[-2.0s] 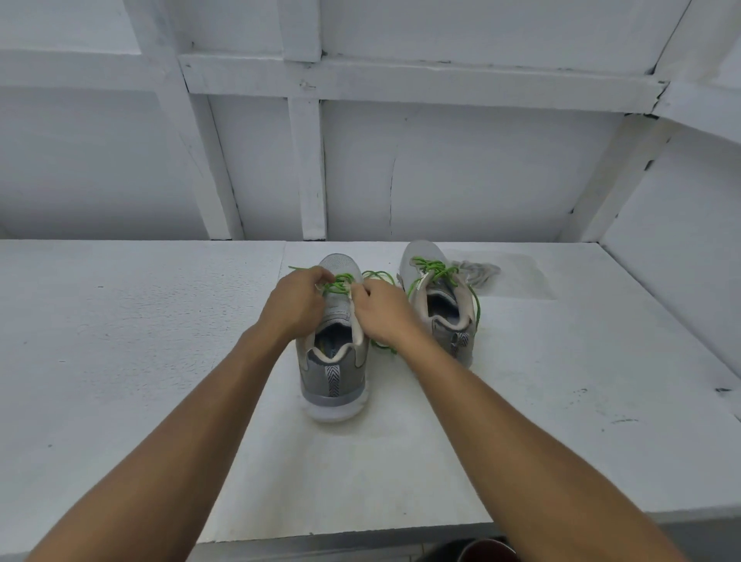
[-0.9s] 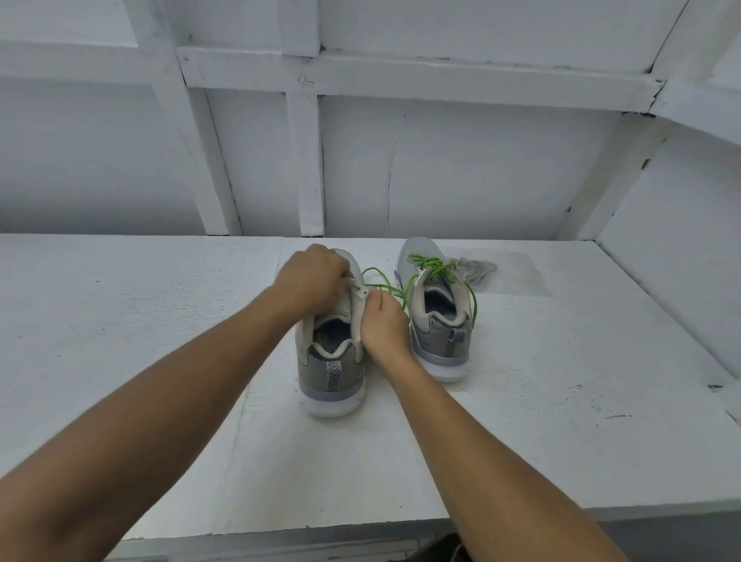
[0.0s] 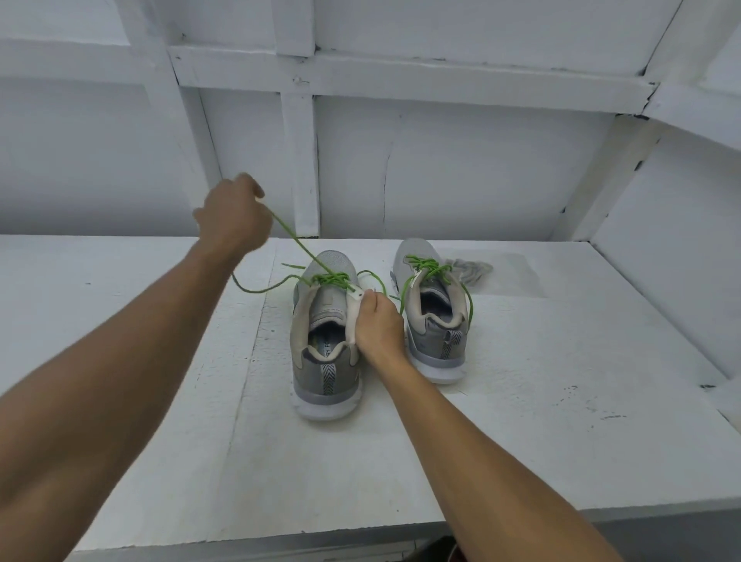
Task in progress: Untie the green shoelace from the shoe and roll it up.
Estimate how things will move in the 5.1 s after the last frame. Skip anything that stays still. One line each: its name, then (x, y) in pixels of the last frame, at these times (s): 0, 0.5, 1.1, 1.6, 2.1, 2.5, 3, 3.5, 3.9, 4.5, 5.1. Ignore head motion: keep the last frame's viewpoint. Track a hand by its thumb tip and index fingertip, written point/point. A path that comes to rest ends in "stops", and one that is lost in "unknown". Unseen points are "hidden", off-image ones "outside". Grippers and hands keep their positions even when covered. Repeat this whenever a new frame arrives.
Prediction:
green shoelace: (324, 276) (338, 279) (326, 279) (340, 281) (251, 292) (253, 292) (311, 285) (311, 285) (351, 279) (350, 278) (372, 311)
left hand: (259, 203)/(254, 190) (317, 254)/(327, 251) (269, 261)/(278, 264) (327, 272)/(319, 276) (291, 288)/(307, 283) (291, 291)/(307, 284) (291, 292)/(306, 285) (290, 292)/(304, 285) (290, 292)/(304, 284) (288, 293)/(302, 284) (293, 287)/(314, 283)
right hand: (373, 289)/(361, 307) (372, 289)/(359, 309) (375, 290)/(362, 308) (370, 287)/(360, 304) (325, 279)/(315, 276) (323, 271)/(313, 268) (325, 273)/(319, 273) (325, 277)/(318, 276) (359, 225)/(352, 203) (346, 228)/(341, 213) (334, 259)/(321, 263)

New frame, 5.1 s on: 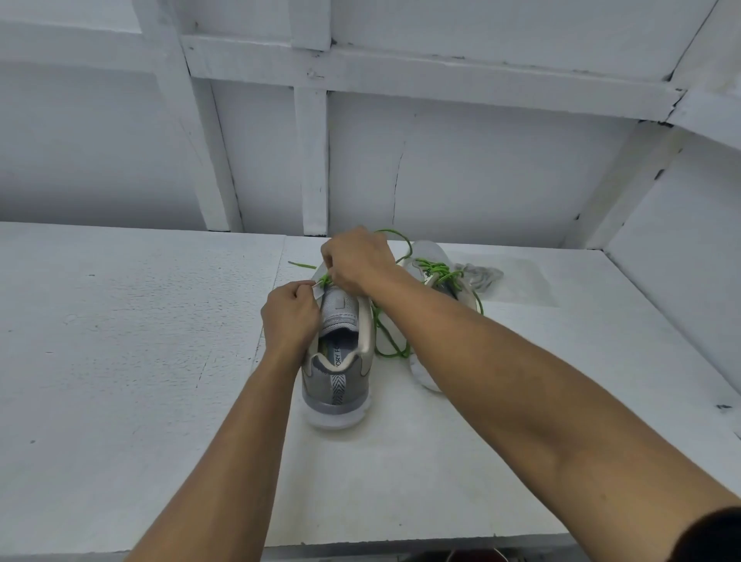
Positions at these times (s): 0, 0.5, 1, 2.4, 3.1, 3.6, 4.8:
green shoelace: (380, 315) (366, 281) (369, 283) (363, 278) (352, 279) (374, 279) (343, 279)
left hand: (300, 288)/(321, 285) (300, 288)/(322, 288) (305, 283)/(317, 292) (327, 266)/(323, 274) (307, 239)/(303, 233) (352, 282)/(342, 286) (315, 237)/(322, 244)
right hand: (342, 260)/(329, 265) (390, 222)/(374, 222) (387, 265)/(385, 245) (377, 297)/(369, 305) stops

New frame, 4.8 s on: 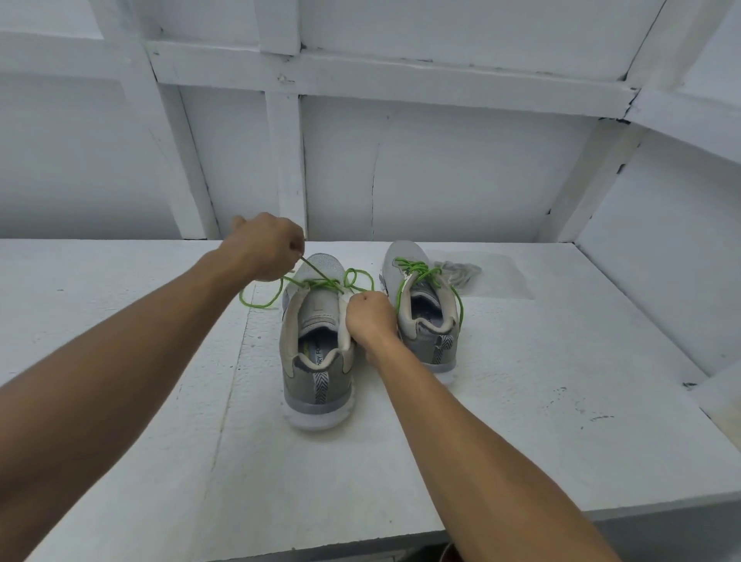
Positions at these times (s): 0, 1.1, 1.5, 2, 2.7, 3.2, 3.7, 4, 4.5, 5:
green shoelace: (324, 282) (298, 278) (303, 282) (319, 284) (287, 273) (287, 272) (344, 276) (357, 300) (347, 279) (348, 280)
left hand: (294, 241)/(301, 247) (203, 225)/(204, 230) (262, 307)/(273, 314) (309, 283)/(303, 289) (297, 284)/(301, 292) (296, 282)/(302, 284) (289, 285)/(301, 282) (295, 284)/(302, 287) stops
right hand: (361, 298)/(351, 311) (364, 302)/(357, 313) (363, 299)/(353, 314) (336, 272)/(329, 268) (306, 276)/(301, 276) (303, 273)/(300, 269) (360, 239)/(357, 234) (307, 277)/(309, 268) (370, 224)/(365, 194) (365, 212)/(354, 198)

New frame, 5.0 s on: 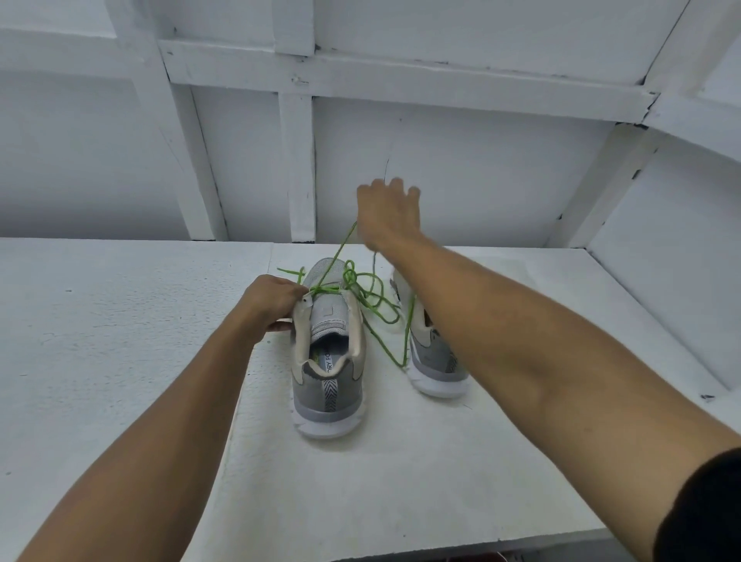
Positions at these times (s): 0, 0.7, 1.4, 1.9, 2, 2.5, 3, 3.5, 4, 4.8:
green shoelace: (359, 285) (362, 284) (363, 284) (364, 283) (366, 286) (379, 322) (379, 322) (365, 279) stops
left hand: (301, 291)/(309, 292) (302, 291)/(309, 292) (301, 294)/(309, 295) (302, 294)/(306, 297) (302, 294)/(307, 298) (301, 294)/(305, 298) (305, 291)/(306, 295) (344, 290)/(337, 284) (330, 255)/(329, 248) (351, 297)/(340, 288)
right hand: (378, 216)/(366, 202) (375, 228)/(366, 209) (368, 236)/(355, 238) (407, 221)/(398, 224) (397, 237)/(393, 240) (334, 285)/(356, 288) (363, 302)/(358, 300) (368, 304)/(358, 305) stops

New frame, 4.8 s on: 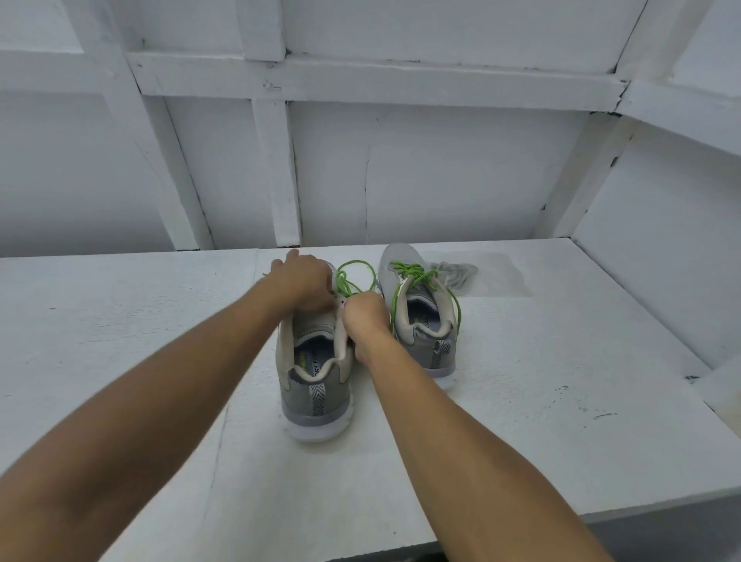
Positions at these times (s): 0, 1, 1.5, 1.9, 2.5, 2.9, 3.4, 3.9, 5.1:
green shoelace: (348, 282) (346, 281) (336, 277) (332, 280) (329, 276) (340, 281) (316, 288) (318, 285) (290, 290)
left hand: (336, 299)/(325, 290) (332, 297)/(329, 295) (328, 292)/(323, 292) (328, 293)/(326, 291) (315, 295)/(322, 293) (326, 291)/(323, 292) (288, 261)/(279, 240) (278, 256)/(278, 253) (240, 263)/(224, 262)
right hand: (355, 308)/(345, 311) (354, 303)/(346, 305) (346, 287)/(340, 295) (345, 292)/(340, 290) (324, 299)/(334, 302) (348, 298)/(344, 302) (357, 298)/(354, 306) (354, 297)/(349, 299) (358, 300)/(348, 307)

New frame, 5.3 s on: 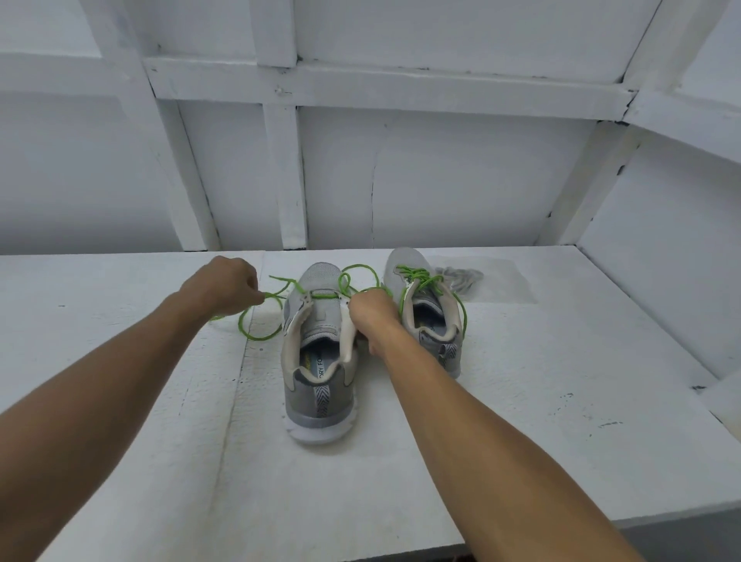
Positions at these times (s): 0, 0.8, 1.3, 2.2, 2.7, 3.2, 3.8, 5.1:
green shoelace: (299, 292) (332, 293) (347, 275) (365, 277) (370, 306) (368, 310) (366, 297) (370, 276)
left hand: (261, 296)/(249, 297) (301, 291)/(301, 293) (297, 296)/(305, 291) (299, 292)/(302, 292) (298, 293)/(301, 291) (298, 292)/(301, 291) (300, 293)/(300, 292) (295, 207)/(315, 235)
right hand: (361, 305)/(354, 305) (348, 285)/(343, 290) (398, 220)/(381, 219) (385, 242)/(374, 227) (364, 262)/(348, 253) (354, 277)/(343, 276) (363, 260)/(348, 265) (366, 197)/(360, 203)

